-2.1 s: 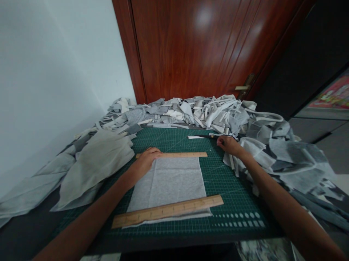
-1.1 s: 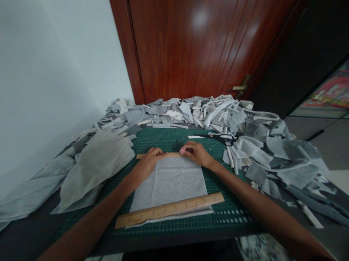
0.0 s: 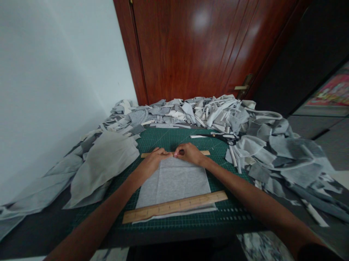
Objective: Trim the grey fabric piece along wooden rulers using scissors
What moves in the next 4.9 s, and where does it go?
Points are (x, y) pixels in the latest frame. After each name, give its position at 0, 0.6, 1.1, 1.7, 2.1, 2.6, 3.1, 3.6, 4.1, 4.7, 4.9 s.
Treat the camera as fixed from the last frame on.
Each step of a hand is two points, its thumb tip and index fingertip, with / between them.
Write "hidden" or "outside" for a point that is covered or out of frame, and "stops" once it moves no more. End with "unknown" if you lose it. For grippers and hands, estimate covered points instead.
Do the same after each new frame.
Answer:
pink tailor's chalk: (175, 154) (192, 154) (203, 153) (179, 154) (178, 155) (200, 153) (201, 154) (178, 152) (182, 145) stops
left hand: (166, 160)/(175, 157) (165, 159)/(173, 159) (164, 160)/(173, 158) (159, 159)/(170, 156) (160, 159)/(172, 158) (160, 159)/(172, 157) (159, 158)/(171, 157) (160, 156)/(168, 155) (180, 180)/(191, 175) (174, 172)/(178, 166) (165, 166)/(159, 173)
right hand: (176, 156)/(174, 157) (193, 155)/(192, 157) (204, 154)/(203, 155) (180, 155)/(178, 157) (178, 155)/(177, 157) (201, 154)/(200, 156) (203, 155)/(202, 156) (178, 154)/(178, 155) (180, 145)/(181, 147) stops

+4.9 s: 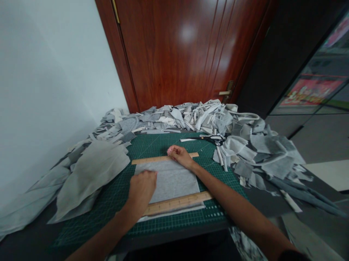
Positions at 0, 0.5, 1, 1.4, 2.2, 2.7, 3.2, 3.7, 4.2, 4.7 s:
left hand: (155, 172)/(150, 179) (168, 177)/(170, 166) (159, 172)/(149, 166) (154, 170)/(145, 166) (139, 158)/(138, 161) (148, 162)/(155, 159) (146, 162)/(156, 160) (152, 162)/(155, 162) (153, 164)/(155, 164) (152, 161)/(153, 163)

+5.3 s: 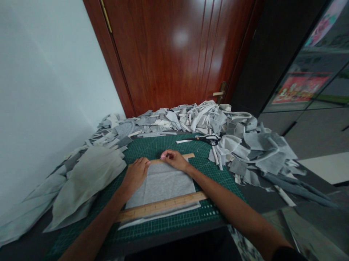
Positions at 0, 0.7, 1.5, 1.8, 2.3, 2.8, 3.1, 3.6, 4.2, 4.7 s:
pink tailor's chalk: (163, 157) (163, 157) (160, 161) (156, 163) (156, 163) (165, 160) (171, 159) (160, 161) (158, 162) (173, 157)
left hand: (149, 163)/(149, 166) (149, 166)/(149, 167) (146, 165)/(152, 164) stops
right hand: (160, 158)/(162, 159) (160, 159)/(162, 159) (159, 162)/(159, 164) (157, 164)/(156, 165) (156, 164)/(155, 164) (167, 162)/(164, 162) (172, 161)/(170, 162) (161, 162)/(160, 163) (159, 163)/(157, 163) (173, 160)/(172, 161)

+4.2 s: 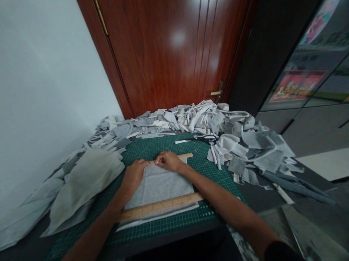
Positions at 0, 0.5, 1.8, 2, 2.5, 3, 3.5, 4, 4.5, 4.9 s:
pink tailor's chalk: (156, 163) (171, 158) (183, 151) (191, 149) hidden hidden hidden hidden hidden hidden
right hand: (157, 165)/(156, 164) (172, 161)/(171, 162) (183, 153)/(182, 154) (193, 150)/(189, 151) (187, 156)/(186, 153) (188, 157)/(187, 153) (189, 160)/(188, 156) (189, 166)/(189, 162) (188, 158)/(187, 155) (188, 157)/(188, 154)

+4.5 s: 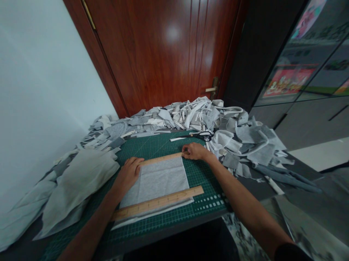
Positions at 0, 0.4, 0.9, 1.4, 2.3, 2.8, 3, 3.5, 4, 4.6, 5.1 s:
right hand: (183, 156)/(183, 152) (183, 155)/(183, 151) (183, 154)/(183, 151) (185, 153)/(181, 150) (180, 155)/(175, 151) (179, 152)/(172, 151) (177, 153)/(171, 152) (172, 153)/(169, 152) (169, 155)/(168, 157) (168, 159)/(166, 159) (168, 159)/(167, 158)

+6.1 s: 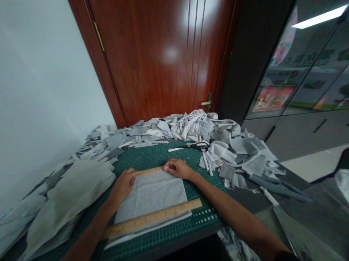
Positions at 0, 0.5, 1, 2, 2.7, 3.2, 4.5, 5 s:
pink tailor's chalk: (166, 167) (164, 167) (149, 173) (142, 175) (150, 173) (157, 171) (131, 178) (146, 174)
left hand: (136, 176)/(143, 174) (135, 175)/(141, 173) (133, 177)/(140, 169) (133, 177)/(142, 177) (133, 177)/(141, 177) (134, 177)/(141, 178) (126, 182)/(133, 165) (127, 183)/(138, 174)
right hand: (166, 170)/(165, 170) (165, 168)/(163, 169) (149, 175)/(148, 175) (143, 176)/(141, 176) (152, 174)/(150, 174) (159, 173)/(157, 173) (132, 179)/(131, 179) (149, 175)/(146, 176)

